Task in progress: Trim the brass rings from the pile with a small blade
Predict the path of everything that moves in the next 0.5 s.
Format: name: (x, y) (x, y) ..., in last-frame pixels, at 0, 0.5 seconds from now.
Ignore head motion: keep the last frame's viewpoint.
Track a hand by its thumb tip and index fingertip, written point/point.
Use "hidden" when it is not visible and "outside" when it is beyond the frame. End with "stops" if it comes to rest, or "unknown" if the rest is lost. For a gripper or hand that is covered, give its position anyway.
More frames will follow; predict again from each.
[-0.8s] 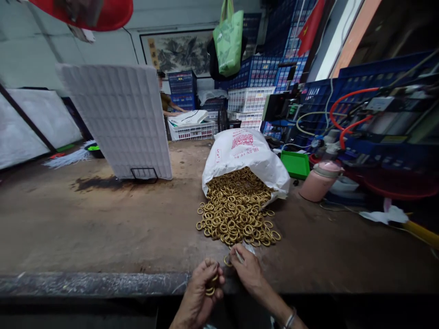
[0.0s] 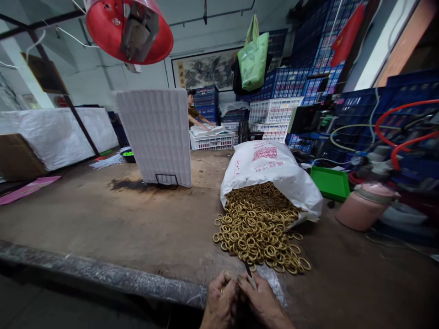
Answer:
left hand: (237, 276)/(235, 290) (240, 289)/(241, 300)

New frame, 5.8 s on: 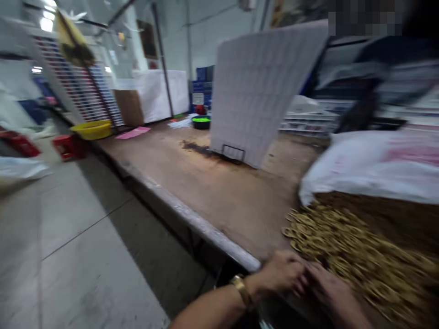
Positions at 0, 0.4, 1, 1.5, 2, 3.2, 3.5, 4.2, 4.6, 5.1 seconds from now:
small blade with white handle: hidden (343, 279) (362, 297) (369, 308) (370, 311) (316, 278) (324, 276) (366, 299) (358, 298) (328, 297)
left hand: (308, 269)/(311, 276) (323, 272)/(317, 279) (348, 284)/(330, 276) (351, 290)/(330, 281) (357, 302)/(345, 311) (322, 280)/(322, 287) (313, 274)/(304, 283) (346, 301)/(343, 304) (349, 298)/(338, 308) (341, 288)/(329, 295)
right hand: (301, 260)/(294, 264) (322, 269)/(319, 281) (348, 287)/(334, 281) (349, 293)/(336, 286) (349, 290)/(340, 296) (331, 295)/(318, 271) (337, 292)/(325, 275) (344, 287)/(343, 297) (339, 284)/(339, 298) (344, 318)/(324, 303)

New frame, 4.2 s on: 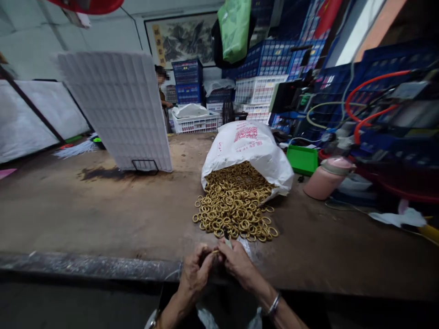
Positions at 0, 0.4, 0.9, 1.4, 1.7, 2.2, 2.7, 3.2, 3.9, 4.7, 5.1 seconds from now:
small blade with white handle: (228, 242) (224, 246) (216, 257) (232, 241) (224, 244) (220, 252) (223, 242) (222, 249) (233, 240) (241, 230) (230, 241)
handful of brass rings: hidden hidden hidden hidden (196, 279) hidden hidden hidden hidden (204, 274) hidden
brass ring: hidden hidden hidden hidden hidden hidden hidden hidden hidden (236, 242) (217, 246)
left hand: (215, 255)/(216, 258) (213, 253)/(213, 264) (208, 250)/(208, 259) (206, 254)/(211, 266) (202, 254)/(205, 250) (211, 250)/(213, 254) (210, 252)/(213, 262) (208, 250)/(208, 263) (213, 258)/(217, 270) (210, 252)/(210, 258) (210, 247)/(212, 245)
right hand: (218, 244)/(220, 251) (214, 245)/(218, 254) (225, 265)/(215, 263) (236, 246)/(231, 246) (227, 247)/(226, 245) (223, 256)/(218, 254) (215, 245)/(217, 258) (220, 253)/(217, 258) (240, 245)/(234, 241) (240, 231)/(236, 232) (220, 241)/(221, 243)

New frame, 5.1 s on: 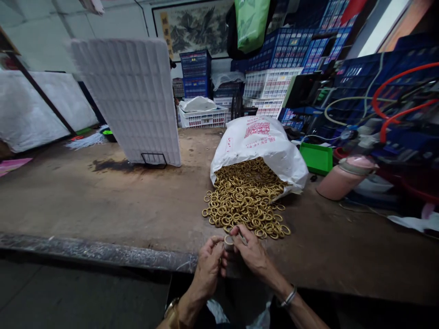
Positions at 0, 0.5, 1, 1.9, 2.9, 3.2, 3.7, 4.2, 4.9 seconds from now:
small blade with white handle: (242, 237) (235, 243) (235, 236) (238, 244) (254, 239) (251, 237) (254, 241) (239, 245) (235, 247)
brass ring: (228, 240) (223, 246) (222, 248) (225, 250) hidden hidden hidden hidden hidden
left hand: (223, 241)/(223, 240) (219, 244)/(219, 251) (222, 250)/(225, 256) (221, 249)/(222, 262) (219, 252)/(223, 255) (219, 251)/(221, 257) (225, 250)/(225, 255) (227, 261)/(232, 263) (225, 254)/(224, 264)
right hand: (232, 235)/(232, 238) (226, 242)/(224, 242) (224, 242)/(224, 248) (229, 244)/(230, 255) (253, 242)/(255, 238) (255, 240)/(252, 238) (249, 242)/(248, 245) (230, 257)/(232, 258) (225, 249)/(229, 262)

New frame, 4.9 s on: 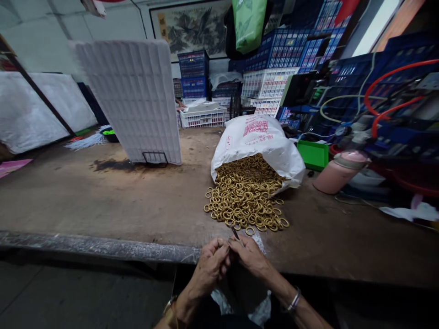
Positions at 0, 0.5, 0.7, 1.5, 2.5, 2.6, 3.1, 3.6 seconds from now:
small blade with white handle: (237, 238) (232, 249) (232, 248) (251, 229) (237, 238) (237, 238) (236, 232) (232, 245)
left hand: (228, 244)/(227, 254) (229, 243)/(225, 251) (228, 245)/(225, 255) (222, 241)/(224, 236) (231, 243)/(231, 249) (229, 240)/(229, 250) (223, 239)/(224, 249) (219, 237)/(218, 248)
right hand: (228, 240)/(232, 252) (240, 256)/(232, 255) (241, 256)/(231, 251) (252, 232)/(252, 230) (229, 236)/(233, 245) (228, 236)/(234, 245) (228, 234)/(228, 242) (233, 250)/(226, 250)

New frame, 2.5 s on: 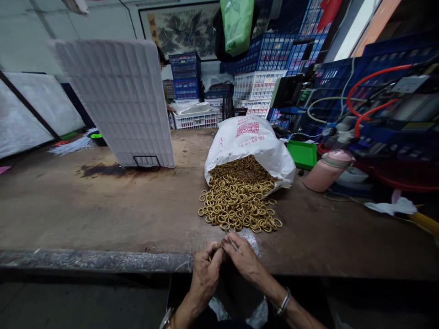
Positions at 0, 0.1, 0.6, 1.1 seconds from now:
left hand: (225, 249)/(226, 255) (224, 246)/(224, 256) (218, 246)/(219, 255) (213, 244)/(213, 254)
right hand: (224, 241)/(228, 250) (222, 241)/(229, 251) (222, 239)/(222, 248) (228, 256)/(221, 256)

